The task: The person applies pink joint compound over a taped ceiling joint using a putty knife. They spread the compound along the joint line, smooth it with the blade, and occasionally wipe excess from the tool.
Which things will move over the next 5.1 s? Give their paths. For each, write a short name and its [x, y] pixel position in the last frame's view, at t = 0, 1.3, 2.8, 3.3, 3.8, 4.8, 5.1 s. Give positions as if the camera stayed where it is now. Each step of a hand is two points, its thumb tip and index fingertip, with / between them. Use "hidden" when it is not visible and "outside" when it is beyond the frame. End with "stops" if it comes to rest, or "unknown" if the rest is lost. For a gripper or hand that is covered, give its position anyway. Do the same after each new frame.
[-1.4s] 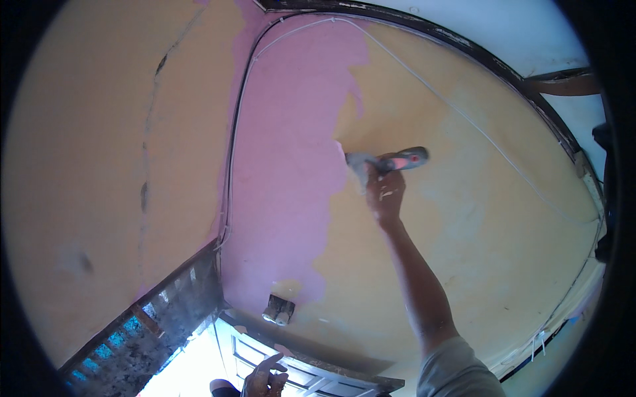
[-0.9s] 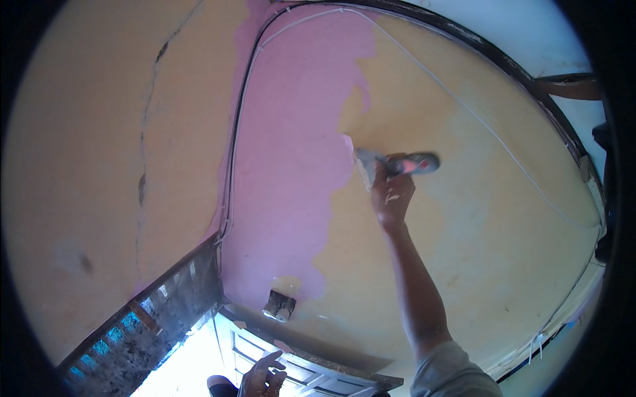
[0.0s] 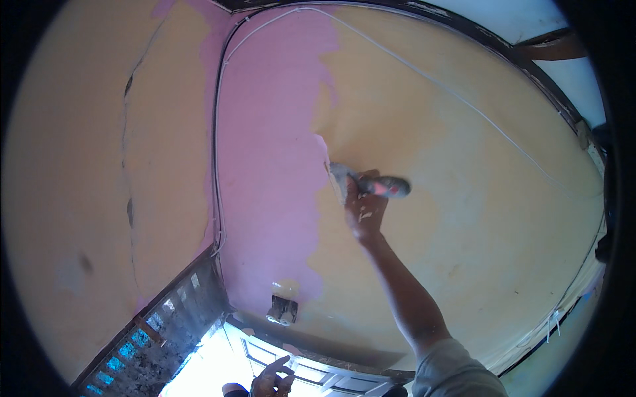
putty knife with black and red handle: [366, 185] [345, 205] [312, 215] [360, 144] [351, 131] hidden hidden
left hand: [290, 375]/[287, 356] [281, 377]/[280, 358] [315, 247]/[303, 222] [351, 170]/[346, 152] [351, 150]/[344, 133] [331, 104]/[320, 94] [310, 74]/[298, 80]
right hand: [349, 177]/[355, 179] [337, 206]/[336, 198] [371, 361]/[370, 355] [385, 369]/[383, 365] [388, 367]/[386, 364] [392, 369]/[391, 366] [397, 368]/[395, 366]

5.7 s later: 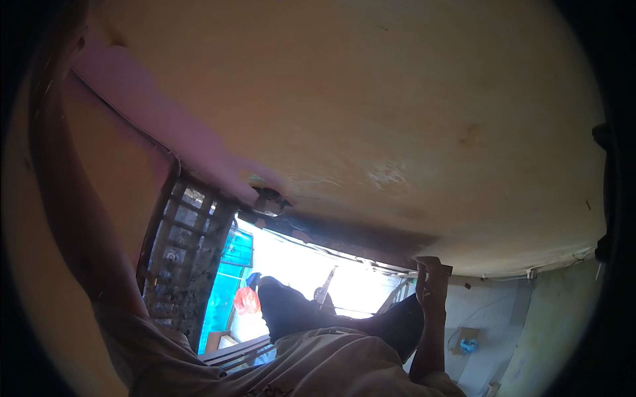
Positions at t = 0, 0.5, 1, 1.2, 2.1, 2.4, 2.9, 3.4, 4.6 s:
left hand: [90, 10]/[81, 13] [92, 8]/[84, 9] outside outside/[94, 2] outside unknown
right hand: [420, 264]/[420, 261] [430, 268]/[429, 264] [432, 270]/[431, 265] [434, 269]/[433, 262] [426, 264]/[427, 258] [425, 264]/[425, 257] [430, 268]/[430, 261] [427, 260]/[427, 254] [427, 263]/[427, 256]

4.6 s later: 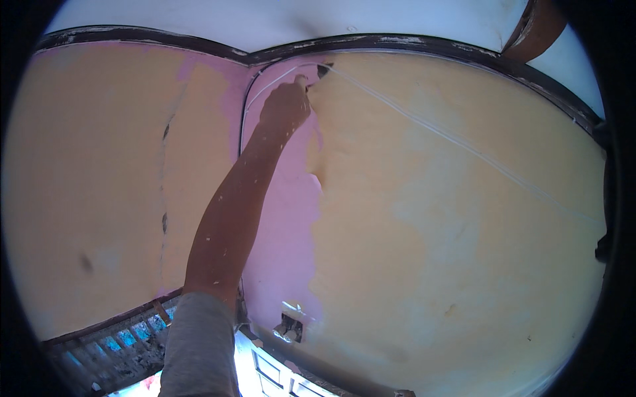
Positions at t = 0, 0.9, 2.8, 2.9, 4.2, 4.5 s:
putty knife with black and red handle: [316, 77] [306, 106] [330, 124] [332, 119] [320, 84] [323, 82]
thin white cable: [417, 119] [390, 180] [332, 174] stops
left hand: [302, 96]/[297, 85] [304, 129]/[297, 116] [323, 174]/[312, 146] [326, 168]/[316, 139] [312, 112]/[307, 90] [311, 114]/[305, 87]
right hand: [399, 396]/[399, 393] [397, 396]/[397, 394] [341, 123]/[329, 101] [344, 118]/[332, 99] [333, 80]/[323, 68] [339, 78]/[326, 68]

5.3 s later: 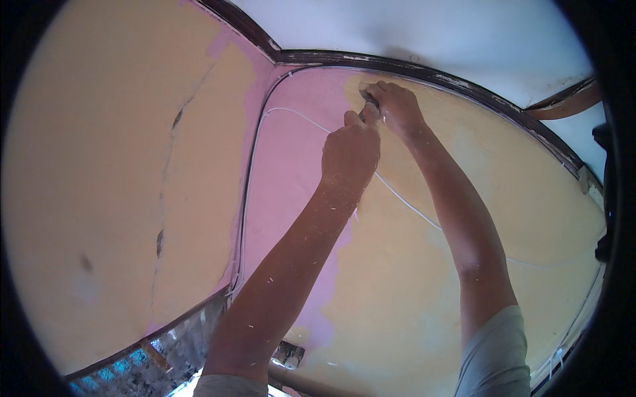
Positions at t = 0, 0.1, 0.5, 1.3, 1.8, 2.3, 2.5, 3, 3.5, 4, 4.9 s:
putty knife with black and red handle: [370, 104] [371, 98] [374, 100] [353, 95] [347, 90] [379, 64] [412, 78] [380, 80] [383, 86] [376, 88] [378, 102]
left hand: [363, 136]/[363, 107] [366, 131]/[365, 103] [362, 131]/[363, 105] [349, 128]/[345, 103] [334, 120]/[334, 96] [332, 89]/[310, 61] [286, 89]/[268, 70] [261, 168]/[248, 146] [242, 276]/[232, 244] [239, 337]/[231, 307] [271, 349]/[265, 325]
right hand: [376, 103]/[369, 91] [376, 99]/[369, 85] [376, 96]/[370, 83] [359, 89]/[353, 80] [350, 92]/[343, 81] [370, 85]/[370, 69] [389, 89]/[403, 73] [367, 97]/[384, 80] [367, 101]/[383, 81] [360, 105]/[370, 86] [368, 120]/[375, 103]

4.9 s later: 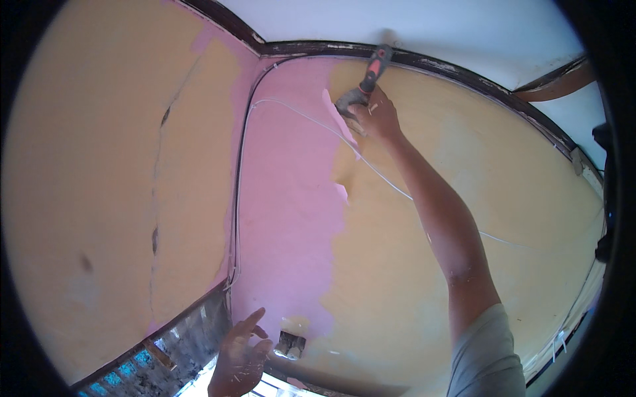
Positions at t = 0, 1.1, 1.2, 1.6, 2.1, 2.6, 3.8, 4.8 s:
putty knife with black and red handle: [365, 89] [401, 389] [398, 390] [393, 391] [397, 389] [438, 326] [372, 109] [371, 111]
thin white cable: [396, 188] [396, 188] [396, 188] [405, 200] [427, 163] [445, 144] [447, 166] [447, 166]
left hand: [270, 339]/[263, 316] [340, 231]/[345, 207] [346, 209]/[352, 186] [354, 175]/[364, 160] [374, 138]/[375, 131] [379, 103]/[378, 99] [343, 104]/[353, 104] [312, 128]/[318, 124]
right hand: [355, 107]/[361, 91] outside/[391, 395] outside/[389, 396] outside outside [421, 333]/[427, 330] [359, 119]/[365, 109] [359, 120]/[366, 111]

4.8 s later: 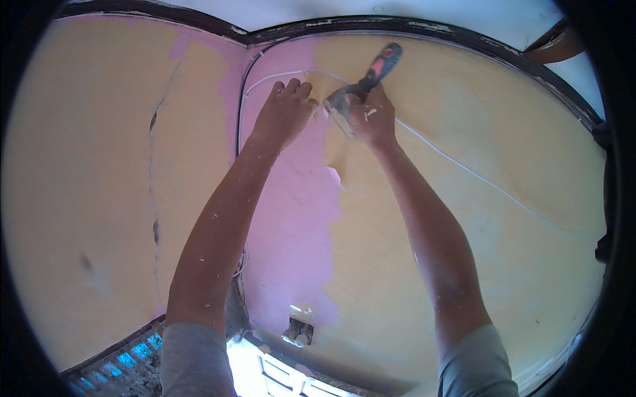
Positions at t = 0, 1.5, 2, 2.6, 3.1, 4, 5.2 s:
putty knife with black and red handle: [364, 86] [346, 99] [361, 95] [354, 90] [357, 88] [338, 85] [327, 104]
peeling strip of paint: [317, 102] [314, 111] [314, 114] [311, 114] [310, 117] [311, 114] [295, 140]
left hand: [303, 112]/[309, 106] [298, 115]/[308, 110] [293, 115]/[303, 111] [292, 117]/[302, 113] [289, 119]/[300, 113] [290, 122]/[299, 115] [285, 157]/[287, 153]
right hand: [351, 98]/[359, 88] [338, 112]/[343, 101] [347, 105]/[356, 96] [341, 99]/[352, 84] [339, 97]/[352, 84] [332, 95]/[342, 80] [323, 116]/[329, 104]

